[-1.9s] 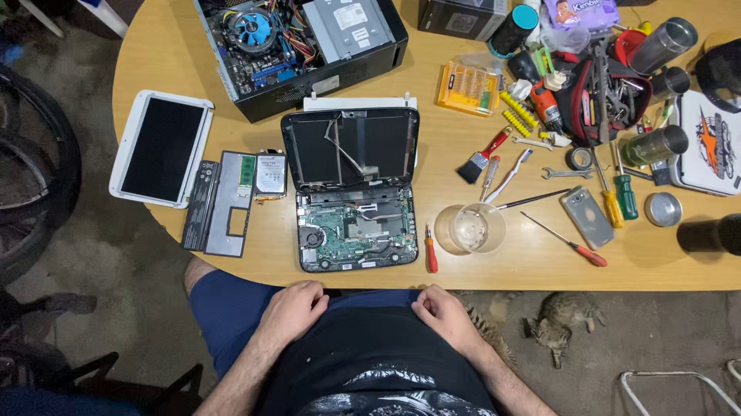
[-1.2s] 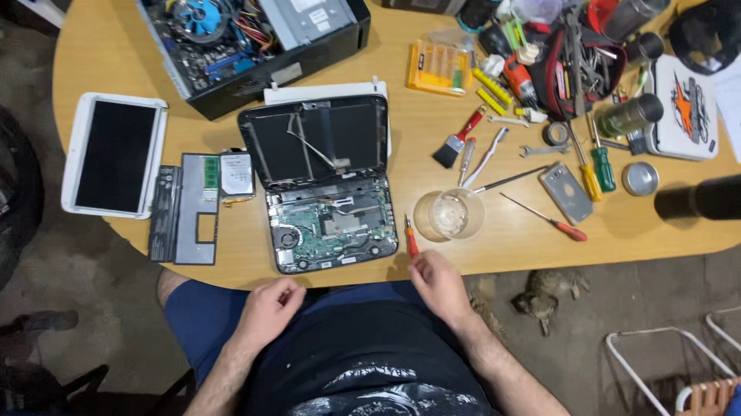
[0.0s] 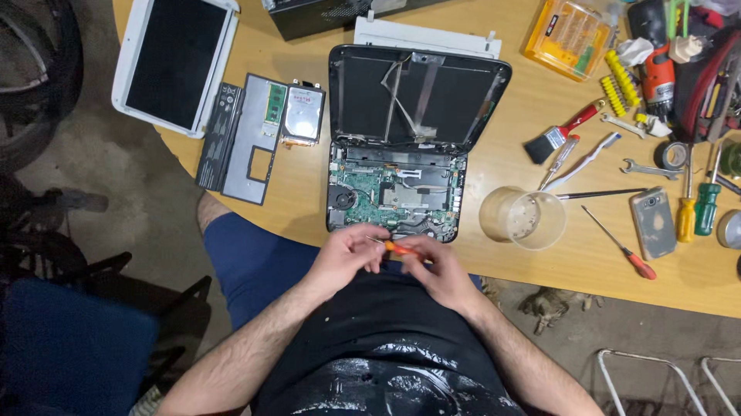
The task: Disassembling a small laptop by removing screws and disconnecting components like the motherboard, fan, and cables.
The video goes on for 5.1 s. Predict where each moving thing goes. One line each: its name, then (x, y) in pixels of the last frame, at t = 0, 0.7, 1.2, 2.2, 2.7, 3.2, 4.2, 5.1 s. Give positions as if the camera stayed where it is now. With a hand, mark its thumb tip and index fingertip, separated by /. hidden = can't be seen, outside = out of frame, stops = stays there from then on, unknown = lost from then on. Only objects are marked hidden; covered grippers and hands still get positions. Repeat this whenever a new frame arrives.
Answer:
small red-orange screwdriver: (396, 247) (411, 247) (447, 235) (429, 240) (454, 223) (424, 216) (365, 224) (344, 224)
left hand: (382, 248)/(387, 233) (393, 259)/(390, 250) (406, 230)/(407, 214) (376, 217)/(384, 210) (359, 211)/(363, 194) (344, 191)/(338, 194) (338, 224)/(332, 214) (338, 223)/(331, 211)
right hand: (403, 258)/(393, 242) (411, 251)/(413, 239) (430, 232)/(449, 231) (418, 230)/(430, 234) (438, 221)/(446, 218) (404, 220)/(408, 216) (357, 227)/(354, 218) (337, 229)/(353, 228)

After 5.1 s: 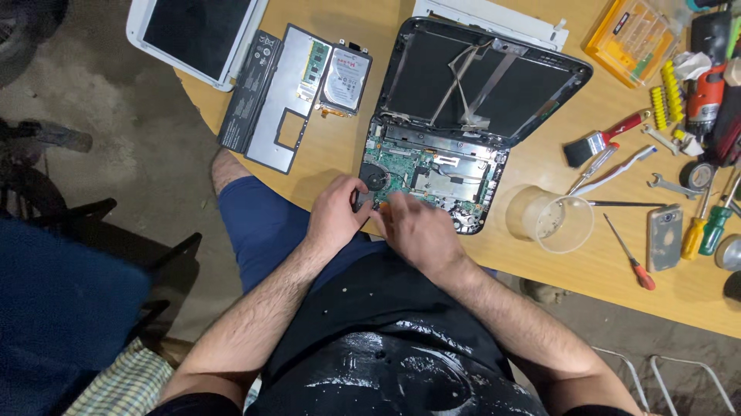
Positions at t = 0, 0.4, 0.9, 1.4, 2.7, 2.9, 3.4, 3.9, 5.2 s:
small red-orange screwdriver: (383, 208) hidden hidden hidden hidden (380, 209) (395, 208) (433, 213) (493, 250)
left hand: (369, 203)/(364, 191) (370, 204)/(364, 193) (369, 204)/(363, 192) (369, 205)/(370, 180) (369, 205)/(373, 177) (369, 205)/(374, 178) (370, 205)/(373, 180) (382, 209)/(386, 198) (481, 233)/(474, 250)
right hand: (376, 212)/(392, 213) (378, 213)/(385, 213) (372, 212)/(382, 195) (383, 208)/(385, 207) (383, 207)/(384, 194) (381, 211)/(383, 195) (399, 213)/(388, 206) (429, 212)/(427, 207) (480, 242)/(488, 246)

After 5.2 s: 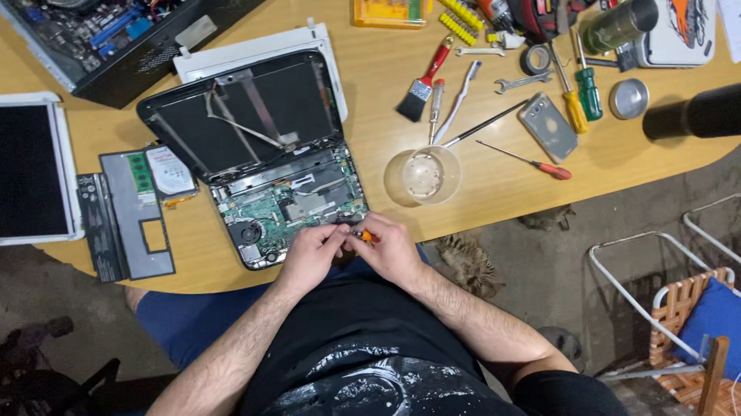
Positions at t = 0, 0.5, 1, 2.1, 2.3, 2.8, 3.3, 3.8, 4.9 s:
small red-orange screwdriver: (364, 236) (449, 191) (340, 236) hidden hidden hidden hidden hidden (324, 234)
left hand: (345, 228)/(350, 245) (341, 259)/(341, 267) (278, 254)/(279, 252) (293, 254)/(285, 247) (292, 256)/(285, 249) (292, 256)/(285, 250) (289, 257)/(284, 248) (291, 256)/(284, 247) (292, 254)/(285, 237)
right hand: (347, 237)/(353, 237) (435, 190)/(442, 182) (332, 243)/(324, 236) (283, 243)/(287, 234) (284, 242)/(276, 242) (292, 246)/(283, 236) (285, 243)/(282, 236) (288, 242)/(278, 235) (321, 241)/(316, 228)

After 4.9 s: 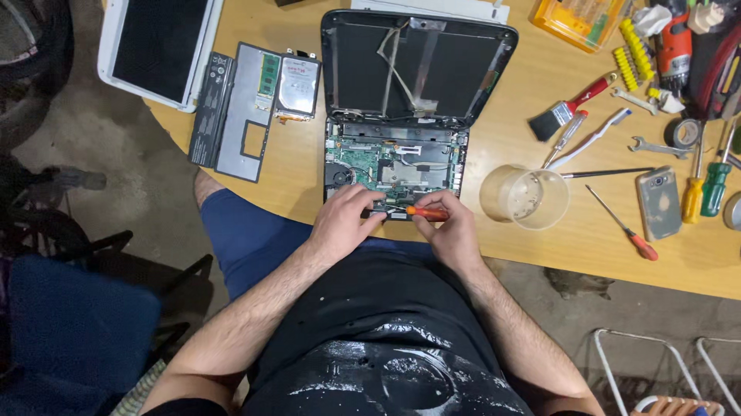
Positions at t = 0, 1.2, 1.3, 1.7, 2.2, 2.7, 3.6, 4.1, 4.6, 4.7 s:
small red-orange screwdriver: (420, 211) (454, 234) (458, 237) (556, 228) (498, 225) (477, 228) (455, 218) (450, 216) (439, 202) (441, 202)
left hand: (381, 217)/(382, 198) (440, 226)/(444, 237) (444, 230)/(453, 236) (431, 245)/(430, 245) (425, 207)/(425, 206) (434, 196)/(427, 196) (431, 195)/(433, 192) stops
right hand: (413, 217)/(417, 203) (446, 231)/(449, 226) (451, 235)/(454, 230) (547, 228)/(551, 217) (491, 231)/(499, 220) (472, 226)/(471, 219) (450, 217)/(447, 212) (446, 215)/(446, 208) (443, 206)/(443, 198) (441, 206)/(445, 197)

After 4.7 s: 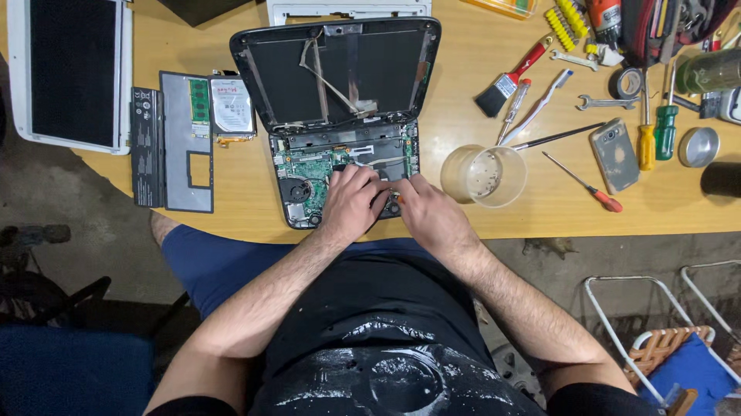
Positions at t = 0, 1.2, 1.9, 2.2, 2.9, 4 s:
small red-orange screwdriver: (398, 198) (398, 183) (385, 156) (383, 175) (374, 185) (318, 157)
left hand: (386, 192)/(386, 187) (293, 196)/(290, 180) (292, 183)/(286, 185) (287, 195)/(283, 193) (287, 224)/(286, 210) (277, 156)/(260, 128)
right hand: (400, 202)/(401, 192) (379, 187)/(376, 167) (374, 159)/(382, 151) (368, 179)/(380, 181) (366, 191)/(369, 185) (298, 151)/(307, 150)

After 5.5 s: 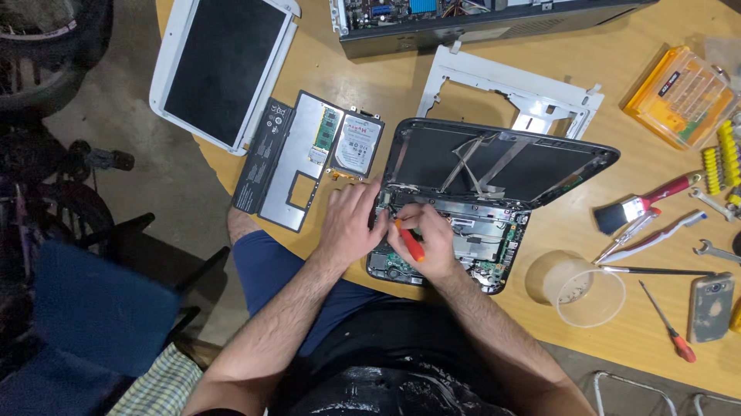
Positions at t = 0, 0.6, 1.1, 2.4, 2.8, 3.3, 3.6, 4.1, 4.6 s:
small red-orange screwdriver: (408, 238) (404, 237) (403, 238) (407, 223) (413, 229) (409, 237) stops

